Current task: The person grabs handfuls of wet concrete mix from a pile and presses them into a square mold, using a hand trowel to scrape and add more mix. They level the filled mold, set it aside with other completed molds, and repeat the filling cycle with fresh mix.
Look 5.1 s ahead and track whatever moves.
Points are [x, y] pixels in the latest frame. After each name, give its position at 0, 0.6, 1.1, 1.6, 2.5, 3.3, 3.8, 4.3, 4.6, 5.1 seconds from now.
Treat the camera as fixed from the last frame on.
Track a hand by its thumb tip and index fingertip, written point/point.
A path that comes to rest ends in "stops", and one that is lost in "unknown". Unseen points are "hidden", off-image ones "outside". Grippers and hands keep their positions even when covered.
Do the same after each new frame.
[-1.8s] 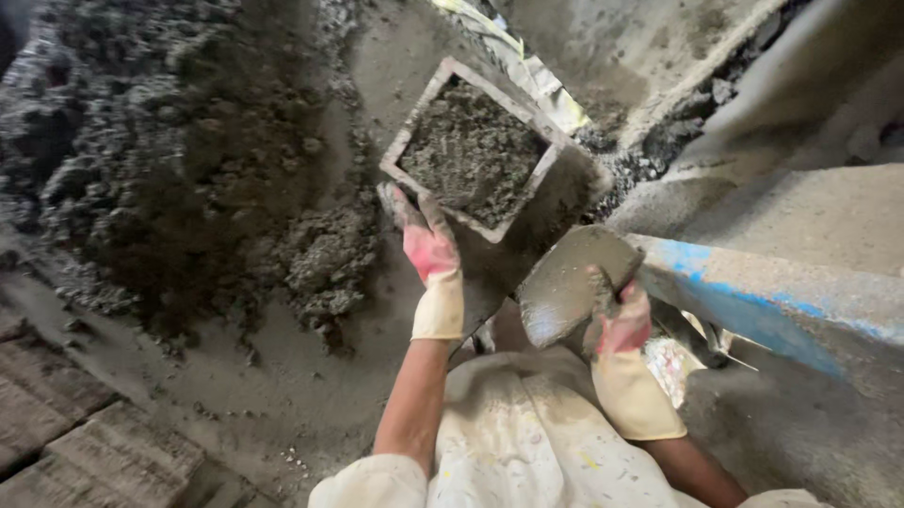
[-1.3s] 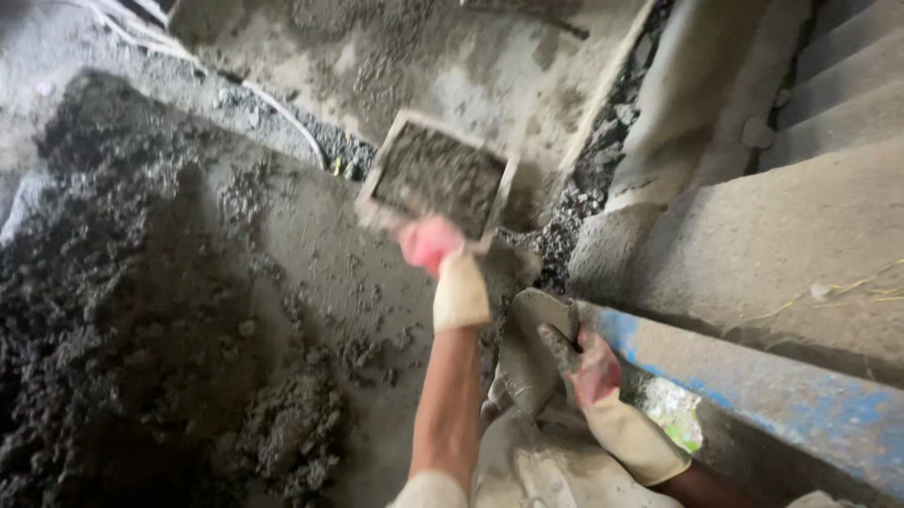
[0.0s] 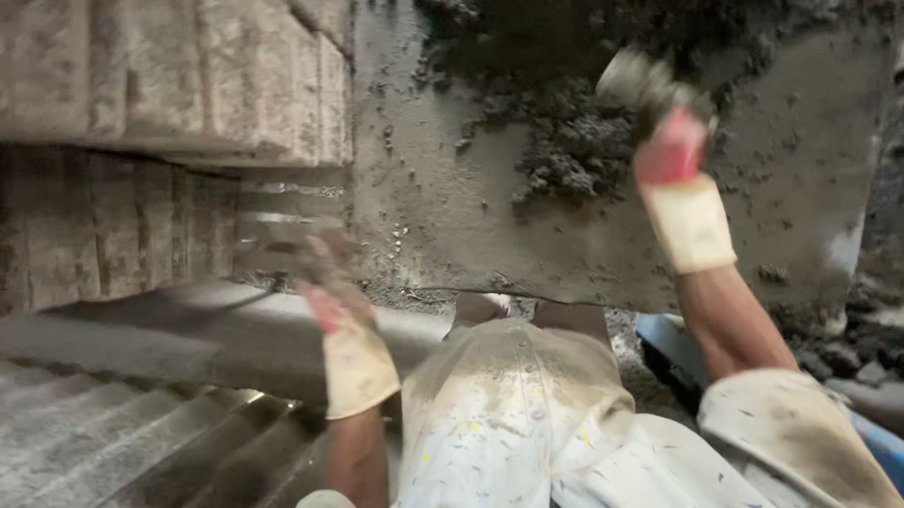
rounded metal hand trowel: [650, 87] [567, 90] [596, 251] [642, 95] [786, 245] [674, 22] outside outside [563, 6] [659, 89]
square mold with red interior: hidden outside outside [123, 146] [726, 199] stops
left hand: [322, 250]/[328, 225] outside unknown
right hand: [657, 138]/[667, 115] [567, 108]/[560, 79] [579, 238]/[584, 233] [660, 111]/[651, 86] [807, 247]/[833, 241] [676, 15]/[721, 5] outside outside [560, 25]/[559, 14] [647, 144]/[664, 130]

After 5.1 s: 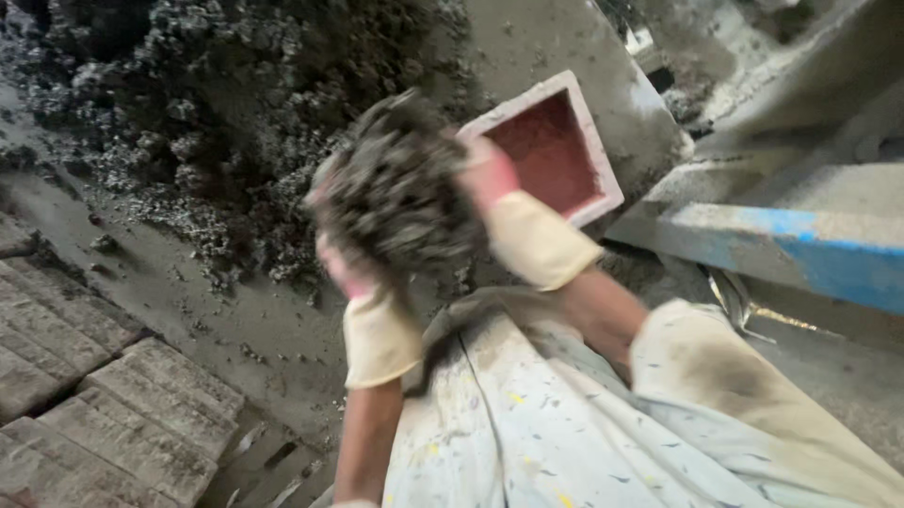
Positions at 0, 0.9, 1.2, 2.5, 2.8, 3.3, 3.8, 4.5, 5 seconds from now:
rounded metal hand trowel: [403, 117] [729, 126] [634, 108] [551, 183] [602, 147] [657, 182] [633, 165] [646, 194] [634, 191]
left hand: [317, 208]/[339, 157] [551, 191]/[557, 166] [550, 195]/[543, 192] [400, 207]/[458, 153] [543, 136]/[515, 91] [565, 149]/[562, 113] [551, 152]/[560, 105] [509, 130]/[476, 92] [511, 186]/[475, 166]
right hand: [440, 157]/[441, 128] [717, 119]/[743, 110] [619, 112]/[648, 92] [529, 217]/[534, 175] [603, 135]/[619, 105] [702, 186]/[706, 175] [677, 159]/[680, 149] [682, 192]/[687, 186] [659, 191]/[673, 180]

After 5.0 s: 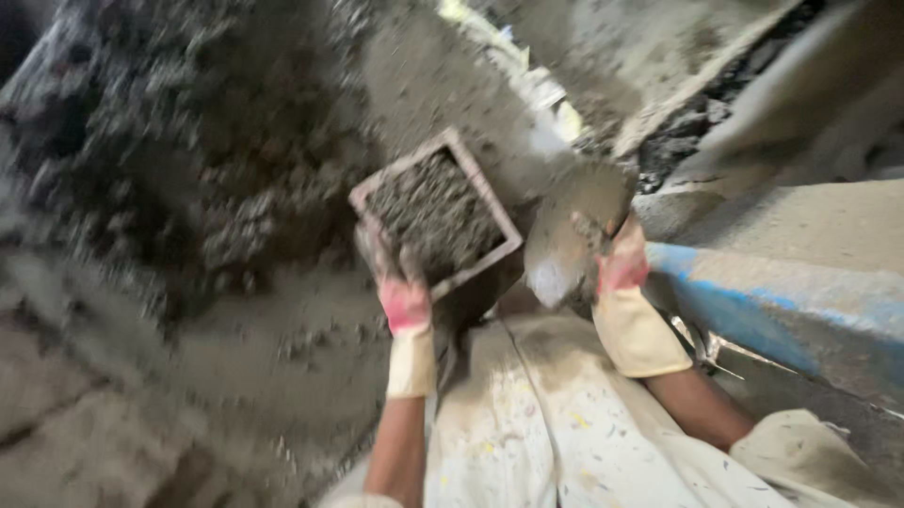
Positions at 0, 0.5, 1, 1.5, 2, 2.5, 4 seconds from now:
rounded metal hand trowel: [576, 230] [567, 285] [585, 246] [381, 267] [355, 278] [349, 289] [398, 263]
square mold with red interior: [435, 214] [527, 97] [576, 31] stops
square mold with red interior: hidden hidden hidden hidden outside outside [429, 180]
left hand: [422, 240]/[392, 223] [525, 129]/[457, 135] [457, 230]/[468, 217] [327, 446]/[333, 428] outside outside [300, 323]/[293, 316]
right hand: [598, 229]/[614, 217] [597, 286]/[613, 278] [604, 247]/[622, 234] [387, 245]/[390, 225] [334, 260]/[328, 244] [342, 293]/[335, 244] [396, 258]/[413, 225]

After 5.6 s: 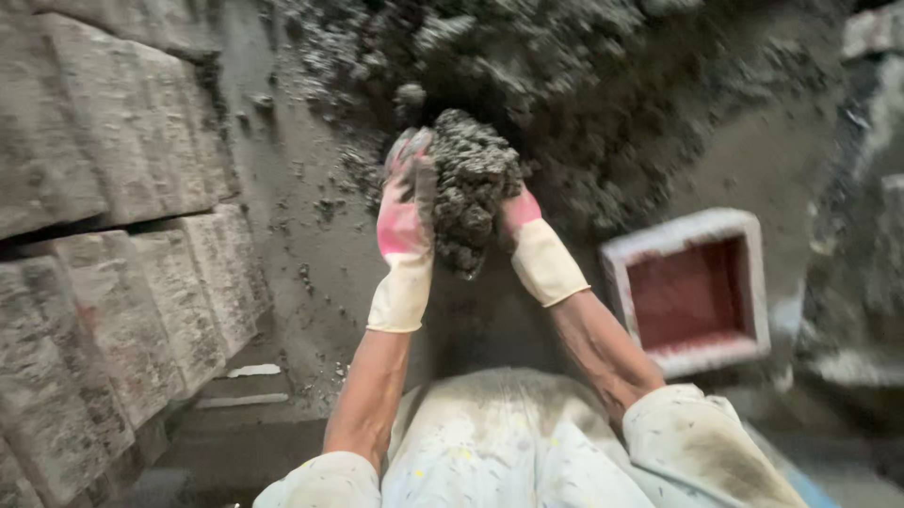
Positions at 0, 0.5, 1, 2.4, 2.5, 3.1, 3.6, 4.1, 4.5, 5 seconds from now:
rounded metal hand trowel: hidden hidden [787, 271] [522, 191] [559, 239] [473, 217] [758, 304] [786, 298] [781, 340] [751, 381]
left hand: [416, 162]/[422, 134] [589, 292]/[630, 251] [616, 288]/[621, 258] [374, 188]/[355, 161] [370, 187]/[351, 156] [392, 220]/[412, 195] [687, 353]/[741, 291] [714, 313]/[716, 280] [662, 313]/[694, 289] [703, 296]/[709, 272]
right hand: [487, 163]/[472, 151] [713, 295]/[717, 279] [786, 292]/[833, 298] [527, 187]/[561, 152] [554, 215]/[599, 170] [461, 235]/[474, 202] [730, 309]/[788, 285] [795, 318]/[830, 314] [805, 376]/[816, 379] [781, 422]/[780, 422]

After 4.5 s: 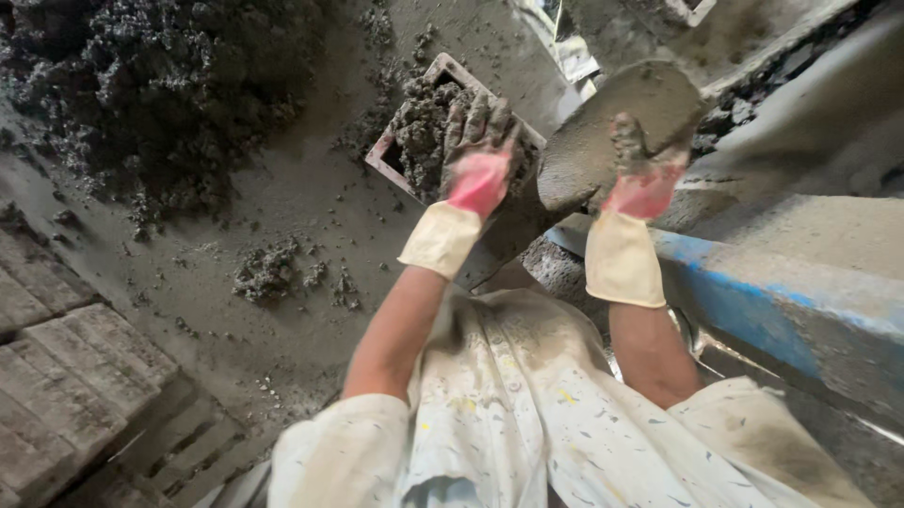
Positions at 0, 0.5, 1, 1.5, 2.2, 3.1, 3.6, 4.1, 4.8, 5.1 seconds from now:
rounded metal hand trowel: [619, 134] [640, 187] [618, 243] [604, 226] [614, 236] [571, 270] [574, 311] [589, 261] [360, 302] [261, 236]
square mold with red interior: [455, 141] [455, 141] [455, 141] [455, 141] [455, 141] [499, 153] outside [651, 9] hidden hidden
left hand: [498, 178]/[511, 142] [503, 141]/[503, 119] [241, 90]/[232, 72] [544, 171]/[529, 135] [314, 128]/[309, 110] [442, 170]/[407, 148] outside [469, 192]/[506, 167] [282, 409]/[304, 379] [274, 435]/[292, 402]
right hand: [653, 149]/[672, 146] [682, 203]/[689, 205] [670, 257]/[670, 258] [658, 240]/[654, 240] [669, 256]/[661, 254] [631, 266]/[627, 271] [625, 315]/[614, 319] [628, 248]/[629, 250] [353, 311]/[348, 290] [243, 243]/[246, 235]

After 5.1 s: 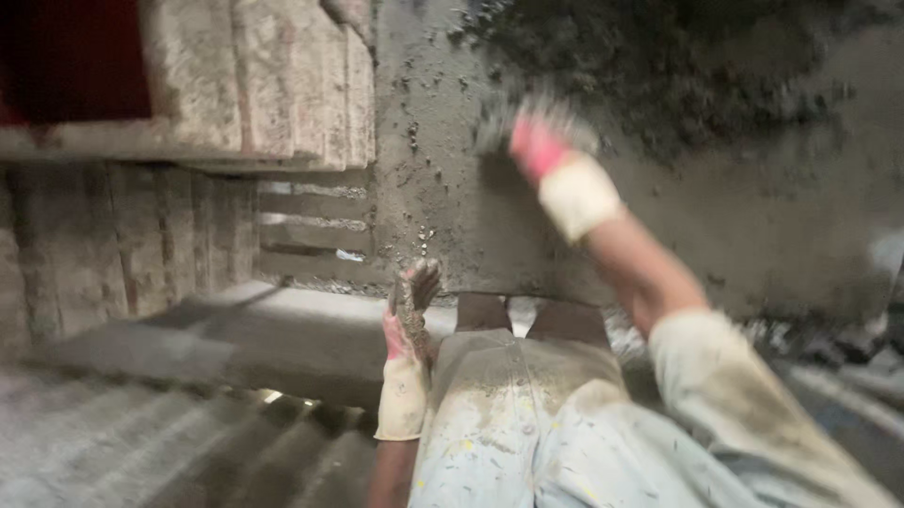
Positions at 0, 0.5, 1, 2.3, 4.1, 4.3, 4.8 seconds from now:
rounded metal hand trowel: [525, 124] [600, 217] [650, 346] [575, 316] [651, 90] [689, 177] [739, 131]
square mold with red interior: [73, 63] hidden hidden hidden hidden [353, 226] [610, 198]
left hand: [392, 287]/[415, 273] [480, 207]/[508, 211] [681, 237]/[678, 251] [674, 292]/[657, 299] unknown
right hand: [509, 117]/[512, 113] [613, 233]/[609, 221] [642, 360]/[650, 354] [567, 340]/[578, 330] [670, 97]/[656, 87] [680, 173]/[664, 166] [763, 138]/[752, 134]

